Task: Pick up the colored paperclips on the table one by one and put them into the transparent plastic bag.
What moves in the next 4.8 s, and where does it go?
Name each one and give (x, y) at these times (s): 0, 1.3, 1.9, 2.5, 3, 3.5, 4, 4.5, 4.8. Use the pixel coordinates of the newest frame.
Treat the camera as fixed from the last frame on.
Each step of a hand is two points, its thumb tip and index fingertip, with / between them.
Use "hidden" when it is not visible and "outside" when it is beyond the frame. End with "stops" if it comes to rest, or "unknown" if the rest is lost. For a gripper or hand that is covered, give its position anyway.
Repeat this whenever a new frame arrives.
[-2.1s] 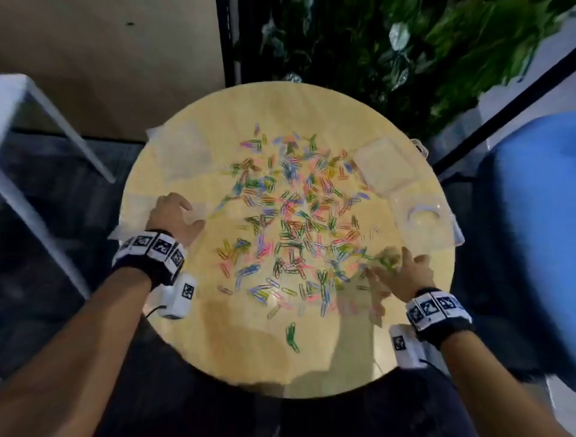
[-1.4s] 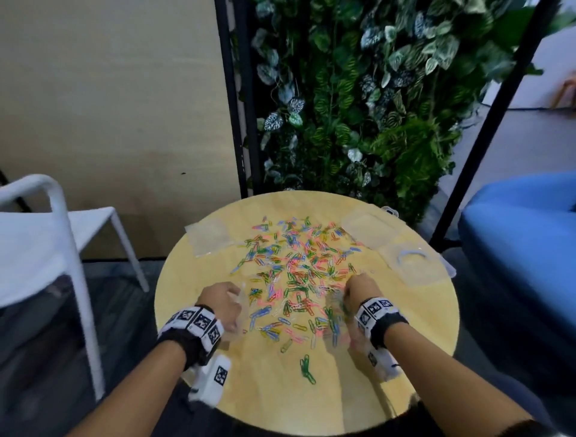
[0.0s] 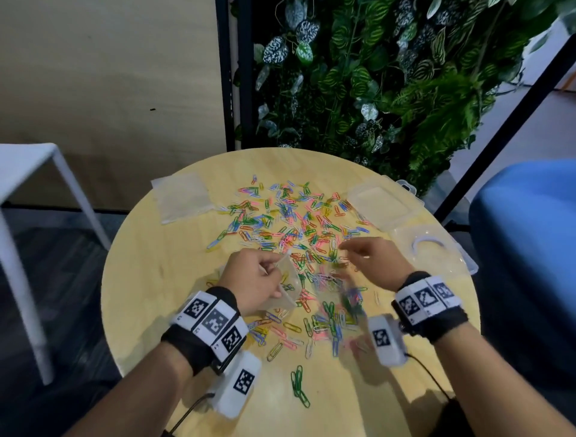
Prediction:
transparent plastic bag: (281, 283) (288, 287) (292, 288) (289, 289) (288, 290) (293, 292) (301, 297) (297, 302) (298, 290)
left hand: (274, 268)/(283, 254) (285, 270)/(291, 266) (292, 269)/(299, 262) (282, 267)/(294, 267) (281, 267)/(293, 265) (287, 269)/(299, 268) (303, 269)/(309, 273) (303, 269)/(310, 268) (289, 268)/(302, 262)
right hand: (350, 250)/(339, 246) (313, 267)/(306, 262) (303, 287)/(288, 294) (368, 370)/(394, 327) (337, 312)/(344, 292) (352, 282)/(355, 283) (309, 286)/(303, 287) (319, 291)/(300, 294) (354, 273)/(348, 264)

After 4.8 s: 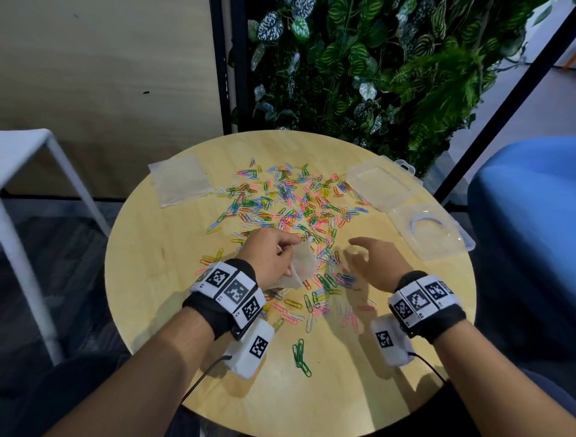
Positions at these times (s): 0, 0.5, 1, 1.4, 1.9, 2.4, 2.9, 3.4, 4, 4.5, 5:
transparent plastic bag: (298, 267) (296, 267) (297, 269) (298, 283) (301, 267) (290, 266) (289, 269) (295, 272) (291, 277) (290, 264) (285, 258)
left hand: (289, 245)/(301, 240) (286, 244)/(298, 238) (286, 251)/(299, 250) (298, 253)/(306, 251) (287, 245)/(300, 245) (277, 245)/(289, 245) (277, 248)/(289, 246) (288, 248)/(297, 247) (287, 247)/(297, 246) (279, 240)/(291, 241) (281, 232)/(282, 235)
right hand: (353, 251)/(347, 242) (333, 279)/(327, 282) (330, 257)/(327, 253) (308, 273)/(301, 264) (344, 251)/(336, 244) (317, 337)/(337, 286) (316, 295)/(311, 299) (317, 249)/(308, 249) (305, 267)/(291, 276) (305, 294)/(318, 256) (323, 278)/(313, 283)

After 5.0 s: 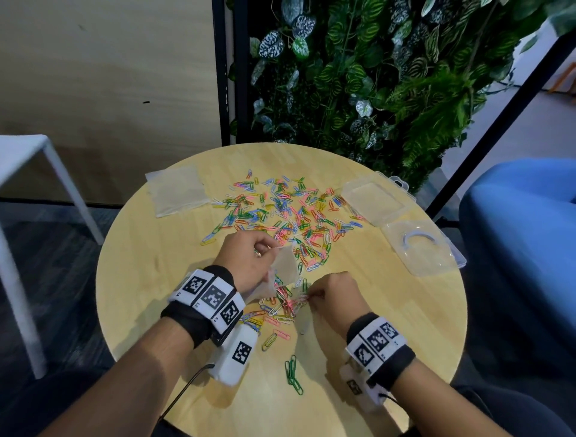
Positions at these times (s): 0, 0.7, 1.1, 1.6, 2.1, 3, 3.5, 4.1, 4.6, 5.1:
transparent plastic bag: (280, 272) (277, 281) (263, 275) (190, 241) (167, 273) (215, 279) (209, 281) (186, 277) (141, 270) (165, 268)
left hand: (276, 247)/(277, 249) (280, 251)/(287, 250) (266, 239)/(274, 237) (162, 204)/(174, 198) (161, 248)/(171, 239) (212, 254)/(219, 256) (206, 254)/(214, 252) (184, 245)/(194, 242) (132, 227)/(145, 226) (158, 237)/(170, 236)
right hand: (317, 293)/(307, 298) (297, 267)/(292, 263) (293, 259)/(278, 247) (269, 385)/(313, 315) (258, 317)/(275, 289) (257, 250)/(256, 248) (216, 270)/(214, 269) (211, 263)/(195, 263) (184, 315)/(183, 279) (230, 305)/(225, 306)

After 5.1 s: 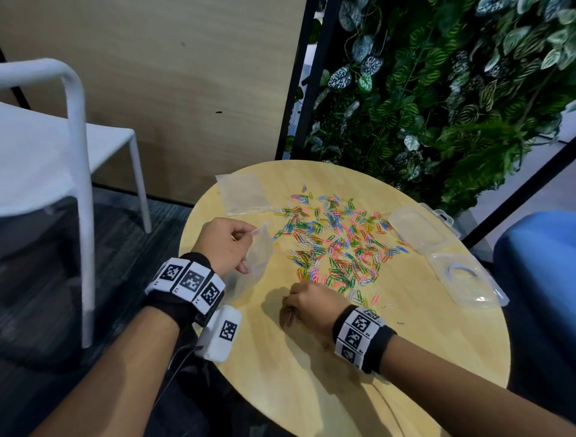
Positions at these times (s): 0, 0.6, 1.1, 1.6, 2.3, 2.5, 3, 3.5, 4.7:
transparent plastic bag: (252, 261) (280, 268) (271, 275) (271, 264) (282, 270) (287, 271) (294, 282) (293, 276) (290, 269)
left hand: (251, 233)/(259, 233) (275, 248)/(283, 248) (273, 245)/(282, 246) (268, 239)/(277, 240) (281, 249)/(288, 249) (287, 248)/(294, 249) (300, 252)/(305, 254) (293, 247)/(301, 247) (287, 248)/(294, 248)
right hand: (294, 304)/(287, 305) (299, 251)/(297, 248) (289, 268)/(282, 275) (292, 311)/(281, 305) (342, 293)/(342, 293) (344, 263)/(338, 260) (305, 270)/(303, 270) (318, 266)/(303, 260) (358, 293)/(361, 302)

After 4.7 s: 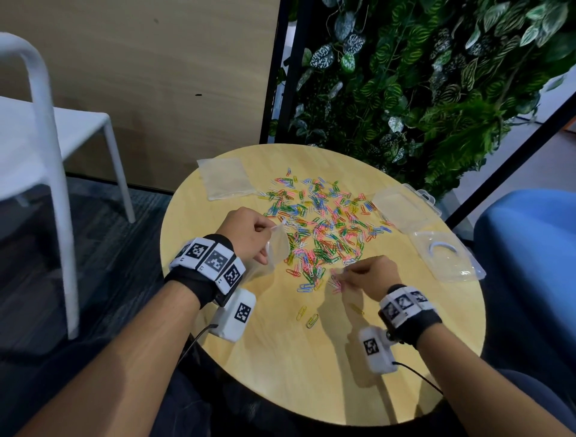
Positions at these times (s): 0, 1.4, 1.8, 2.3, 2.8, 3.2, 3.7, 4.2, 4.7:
transparent plastic bag: (273, 250) (279, 260) (280, 250) (274, 249) (275, 250) (274, 260) (278, 259) (262, 247) (265, 247)
left hand: (269, 228)/(276, 229) (280, 230)/(288, 231) (274, 227)/(282, 227) (267, 226)/(275, 226) (268, 230)/(277, 231) (274, 232)/(282, 233) (279, 231)/(285, 230) (258, 222)/(264, 223) (262, 222)/(270, 224)
right hand: (341, 272)/(344, 280) (296, 259)/(281, 262) (359, 304)/(384, 297) (309, 273)/(320, 260) (341, 262)/(338, 261) (299, 244)/(295, 235) (294, 249)/(282, 249) (316, 351)/(298, 317) (316, 270)/(304, 256)

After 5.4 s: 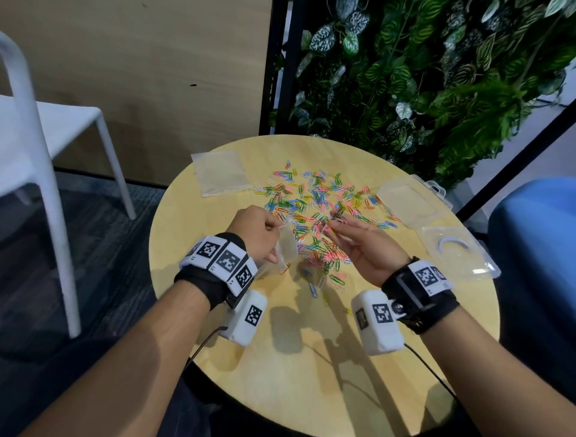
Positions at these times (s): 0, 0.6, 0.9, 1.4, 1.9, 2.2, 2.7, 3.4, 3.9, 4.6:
transparent plastic bag: (282, 250) (277, 254) (276, 255) (264, 245) (255, 248) (258, 247) (272, 246) (254, 256) (234, 238) (268, 238)
left hand: (277, 226)/(284, 229) (276, 223)/(283, 221) (276, 223)/(284, 222) (258, 217)/(265, 216) (246, 219)/(258, 216) (251, 219)/(262, 218) (264, 222)/(272, 218) (258, 217)/(266, 213) (222, 203)/(235, 199) (257, 214)/(270, 213)
right hand: (334, 224)/(331, 213) (295, 240)/(287, 227) (286, 239)/(283, 242) (336, 311)/(362, 280) (300, 266)/(329, 243) (327, 255)/(323, 259) (314, 215)/(308, 210) (276, 239)/(263, 224) (267, 253)/(266, 232) (319, 218)/(317, 213)

